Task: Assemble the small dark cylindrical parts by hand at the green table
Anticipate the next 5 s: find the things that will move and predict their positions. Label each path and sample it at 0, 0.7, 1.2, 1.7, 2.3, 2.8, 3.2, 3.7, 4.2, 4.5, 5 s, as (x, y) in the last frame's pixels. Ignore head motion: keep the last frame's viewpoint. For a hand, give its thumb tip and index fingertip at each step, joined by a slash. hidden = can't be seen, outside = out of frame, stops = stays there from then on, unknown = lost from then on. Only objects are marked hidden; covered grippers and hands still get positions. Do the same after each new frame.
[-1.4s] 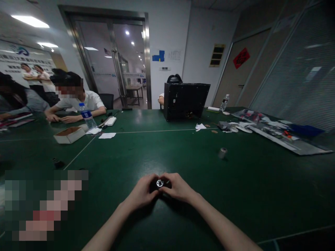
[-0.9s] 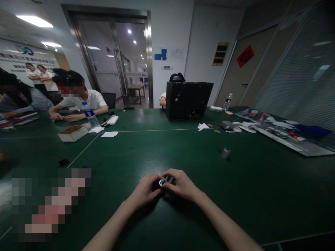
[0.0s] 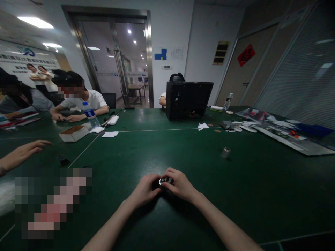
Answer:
left hand: (163, 189)/(165, 183) (165, 190)/(165, 186) (163, 182)/(167, 186) (159, 173)/(161, 175) (162, 183)/(162, 176) (161, 181)/(162, 174) (164, 188)/(163, 179) (163, 191)/(167, 183) (163, 192)/(166, 182) (163, 192)/(165, 184) (162, 191)/(164, 184)
right hand: (163, 184)/(161, 182) (163, 183)/(161, 180) (162, 181)/(160, 175) (163, 179)/(163, 177) (165, 176)/(163, 176) (165, 176)/(165, 172) (162, 187)/(163, 172) (161, 182)/(160, 181) (163, 177)/(160, 177) (167, 177)/(164, 175) (170, 185)/(168, 185)

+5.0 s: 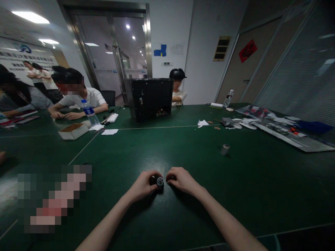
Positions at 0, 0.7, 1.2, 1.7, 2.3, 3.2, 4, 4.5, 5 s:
small grey cylindrical motor with white-patterned end: (160, 183) (162, 180) (161, 180) (160, 182) (161, 180) (166, 175) (240, 167) (239, 167) (229, 168)
right hand: (169, 181)/(167, 181) (169, 182)/(167, 182) (167, 184)/(165, 183) (167, 185)/(164, 182) (163, 188)/(160, 178) (164, 182)/(163, 175) (236, 169)/(239, 164) (236, 169)/(239, 164) (225, 171)/(225, 165)

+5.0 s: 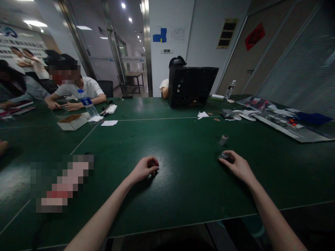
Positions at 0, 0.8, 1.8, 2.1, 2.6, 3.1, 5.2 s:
small grey cylindrical motor with white-patterned end: (226, 156) (161, 167) (165, 165) (179, 158) (238, 155) (234, 154) (234, 154)
left hand: (160, 168)/(159, 165) (162, 170)/(162, 168) (163, 169)/(163, 163) (165, 172)/(165, 164) (164, 173)/(165, 169) (163, 172)/(165, 169) unknown
right hand: (221, 159)/(222, 154) (164, 176)/(162, 167) (162, 171)/(161, 162) (176, 160)/(176, 157) (235, 154)/(239, 152) (232, 153)/(246, 147) unknown

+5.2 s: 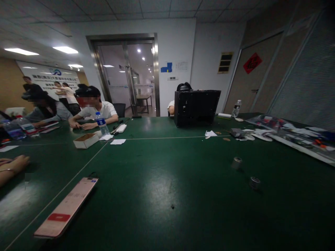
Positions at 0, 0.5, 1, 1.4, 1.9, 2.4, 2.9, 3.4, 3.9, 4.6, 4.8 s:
small grey metal cylindrical motor housing: (237, 163) (237, 163) (237, 163) (237, 163) (237, 163) (237, 163) (237, 163) (237, 163) (237, 163) (193, 164) (172, 184)

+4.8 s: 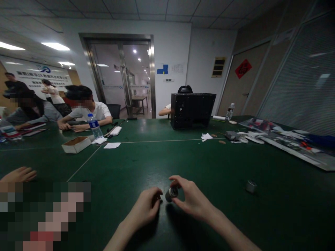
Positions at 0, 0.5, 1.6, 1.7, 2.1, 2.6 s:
small grey metal cylindrical motor housing: (171, 194) (166, 202) (166, 199) stops
left hand: (159, 200)/(164, 197) (165, 213)/(167, 200) (166, 214)/(165, 203) (166, 215)/(166, 198) (164, 208)/(166, 192) (165, 204)/(166, 192)
right hand: (174, 200)/(168, 181) (168, 211)/(163, 190) (165, 202)/(165, 200) (167, 195)/(167, 196) (169, 190)/(166, 195) (169, 191)/(165, 195)

